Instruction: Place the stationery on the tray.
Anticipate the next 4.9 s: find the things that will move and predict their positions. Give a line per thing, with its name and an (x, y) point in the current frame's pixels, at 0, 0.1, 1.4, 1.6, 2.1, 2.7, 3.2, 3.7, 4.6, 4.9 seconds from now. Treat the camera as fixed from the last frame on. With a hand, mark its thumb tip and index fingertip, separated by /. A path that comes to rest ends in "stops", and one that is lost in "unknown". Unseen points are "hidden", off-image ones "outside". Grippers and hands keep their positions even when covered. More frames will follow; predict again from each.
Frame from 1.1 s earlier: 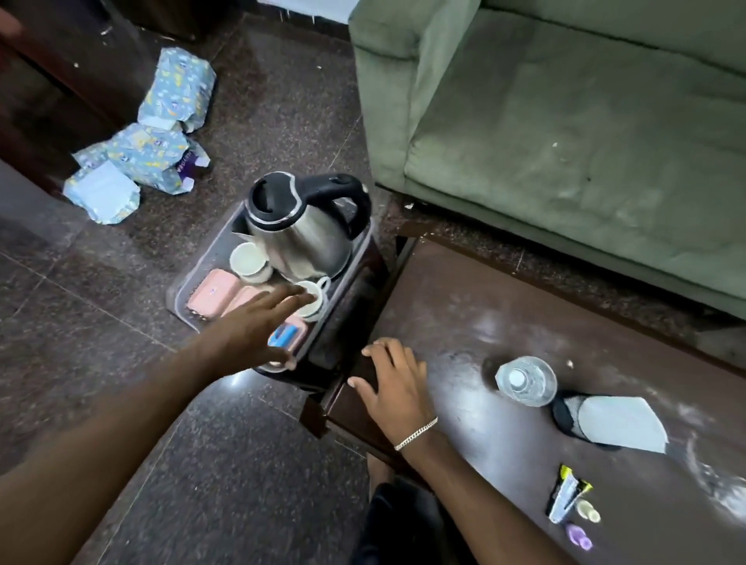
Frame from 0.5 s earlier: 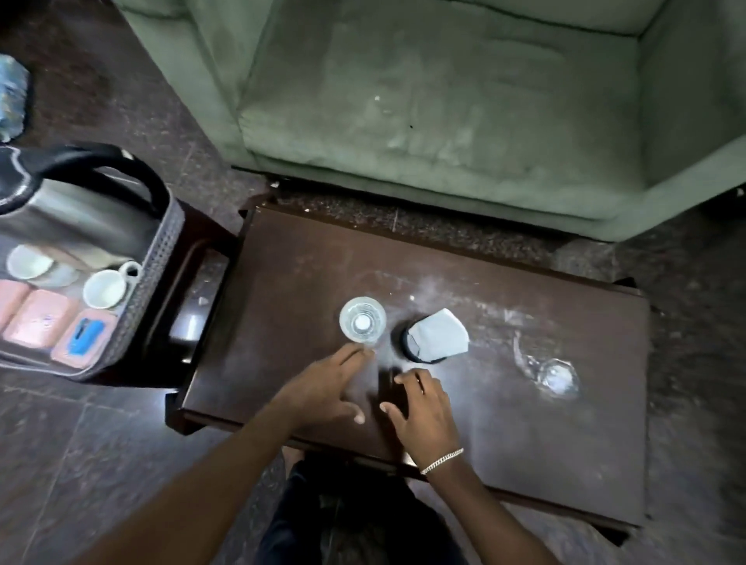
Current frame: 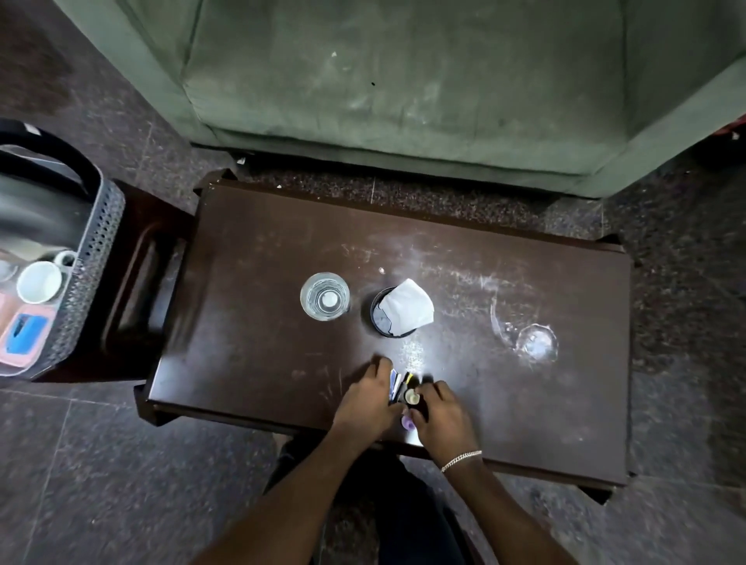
bunch of pens with yellow tips: (401, 384) (401, 385) outside outside outside outside outside stops
small cream bottle: (413, 397) (412, 398) (12, 334) outside outside outside outside stops
small purple bottle: (408, 422) (408, 422) hidden hidden hidden hidden hidden hidden (407, 426) (389, 415)
left hand: (403, 407)/(388, 372) (403, 403)/(384, 368) (13, 351)/outside outside outside outside (25, 317)/(2, 280) (294, 362)/(294, 320) (401, 419)/(403, 410) (385, 412)/(385, 404)
right hand: (411, 419)/(415, 397) (412, 417)/(413, 395) (50, 340)/(49, 329) outside outside outside (68, 319)/(77, 292) (321, 362)/(328, 339) (411, 427)/(409, 412) (393, 419)/(392, 412)

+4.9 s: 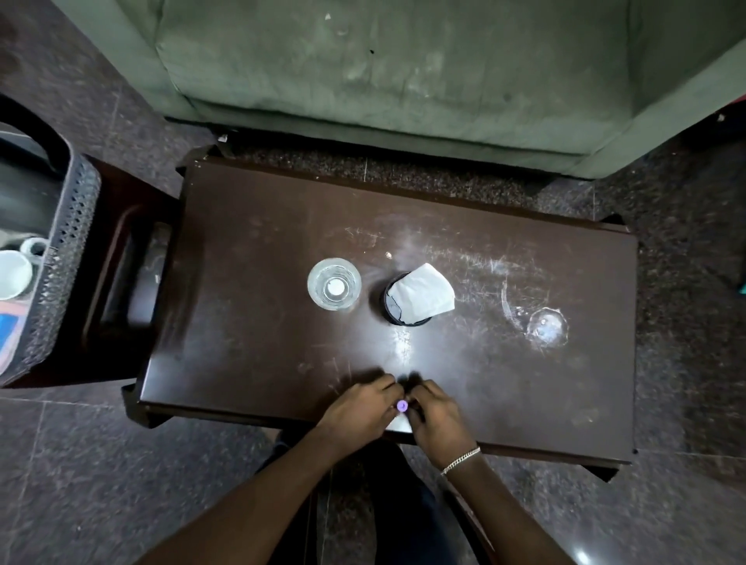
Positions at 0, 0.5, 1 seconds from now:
small purple bottle: (402, 405) (273, 359) outside
left hand: (400, 402)/(398, 394) (267, 357)/(269, 348) outside
right hand: (408, 409)/(406, 402) (286, 365)/(277, 355) outside

